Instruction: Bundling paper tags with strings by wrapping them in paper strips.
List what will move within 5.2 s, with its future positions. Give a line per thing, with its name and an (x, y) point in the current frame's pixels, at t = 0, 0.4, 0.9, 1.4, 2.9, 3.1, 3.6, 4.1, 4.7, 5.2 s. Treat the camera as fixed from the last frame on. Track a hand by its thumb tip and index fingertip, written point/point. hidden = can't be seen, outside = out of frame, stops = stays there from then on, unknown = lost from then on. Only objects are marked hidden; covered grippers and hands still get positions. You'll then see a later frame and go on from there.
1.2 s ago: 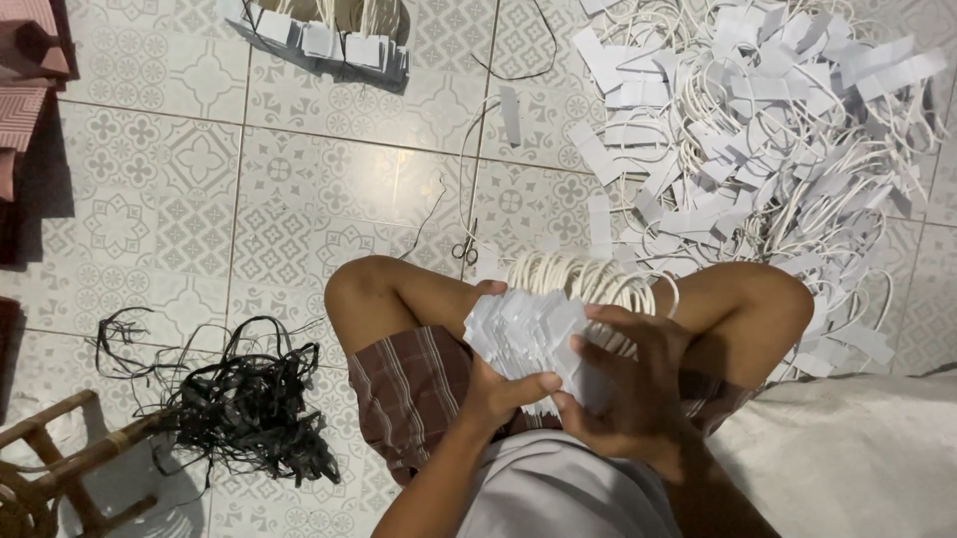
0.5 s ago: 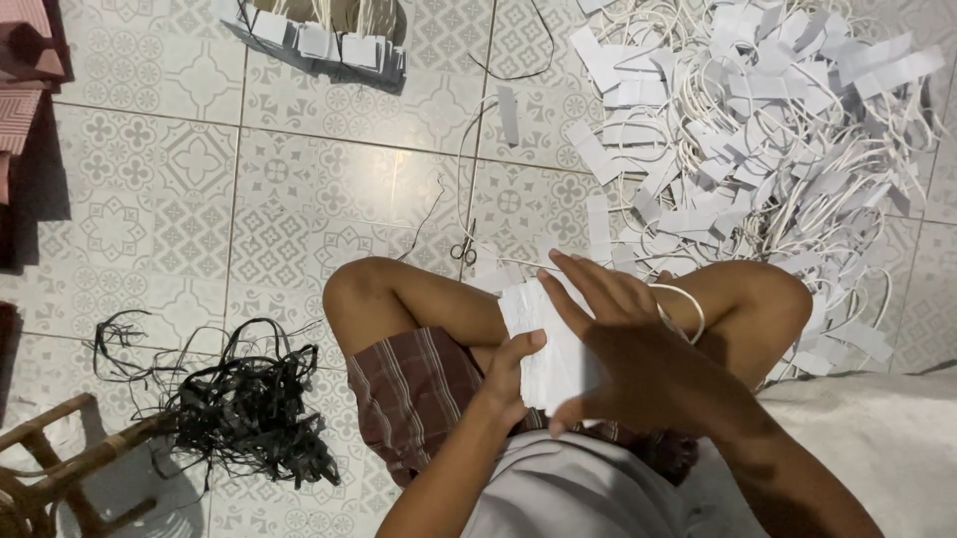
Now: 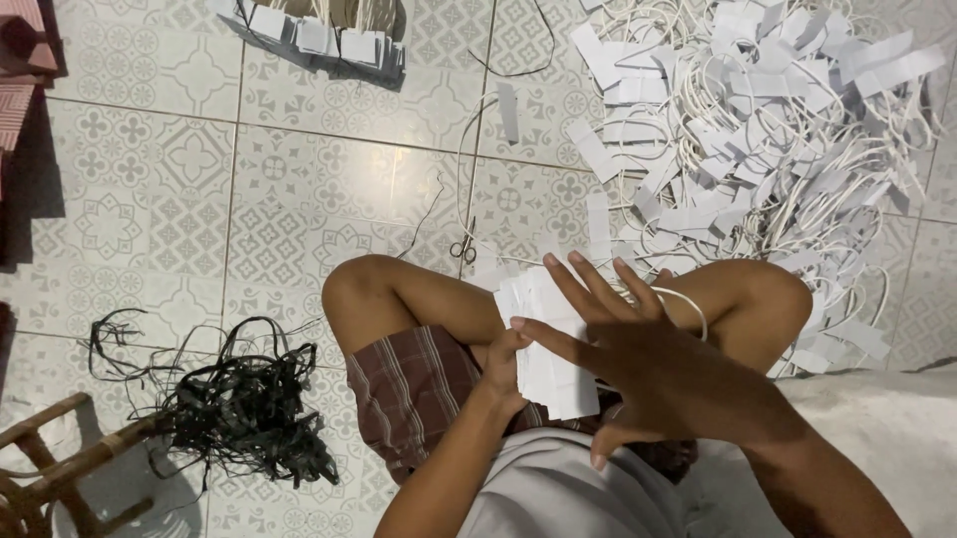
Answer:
stack of white paper tags with string loops: (553, 339) (551, 339) (554, 339) (548, 335) (551, 305) (540, 307) (532, 311) (535, 320) (551, 322) (529, 329)
left hand: (524, 337)/(553, 323) (533, 346)/(551, 307) (534, 349)/(548, 304) (530, 350)/(540, 291) (525, 348)/(521, 296) (525, 352)/(508, 294) (557, 360)/(489, 301) (566, 369)/(497, 325) (545, 374)/(499, 297) (504, 342)/(518, 311)
right hand: (593, 484)/(521, 324) (554, 448)/(523, 317) (574, 432)/(517, 320) (567, 469)/(502, 316) (532, 361)/(556, 312) (553, 367)/(550, 318) (566, 363)/(582, 316) (568, 373)/(586, 323) (548, 406)/(579, 326) (532, 370)/(553, 322)

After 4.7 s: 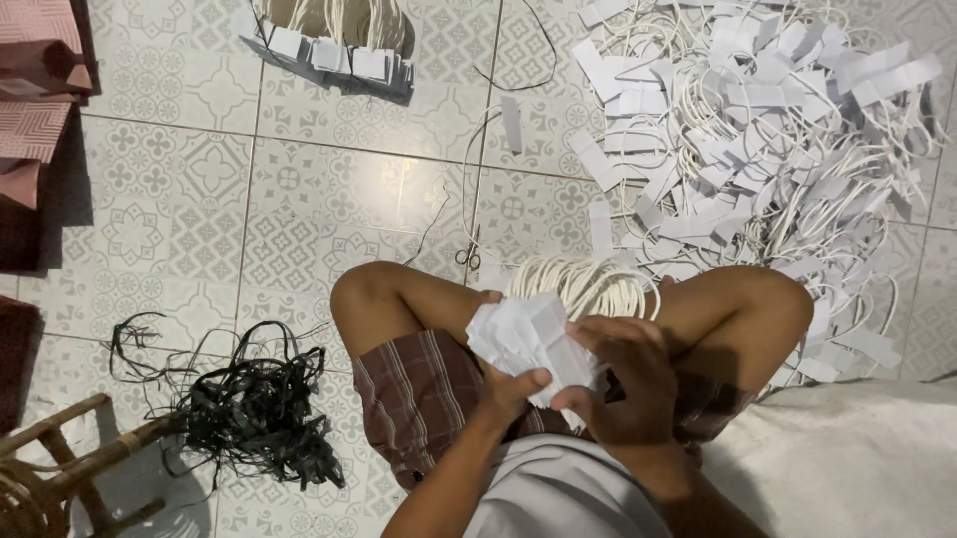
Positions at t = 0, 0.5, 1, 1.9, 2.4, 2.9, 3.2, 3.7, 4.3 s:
stack of white paper tags with string loops: (547, 326) (529, 335) (507, 336) (515, 338) (521, 346) (521, 333) (520, 332) (528, 322) (561, 282)
left hand: (543, 378)/(499, 303) (507, 349)/(521, 319) (512, 346)/(504, 315) (526, 363)/(507, 282) (522, 370)/(522, 312) (532, 353)/(525, 302) (528, 344)/(516, 289) (526, 326)/(510, 269) (554, 288)/(555, 267)
right hand: (540, 406)/(572, 329) (527, 373)/(549, 326) (517, 362)/(519, 322) (542, 426)/(512, 320) (533, 419)/(500, 325) (511, 397)/(491, 306) (508, 398)/(497, 296) (530, 405)/(514, 278) (693, 259)/(701, 233)

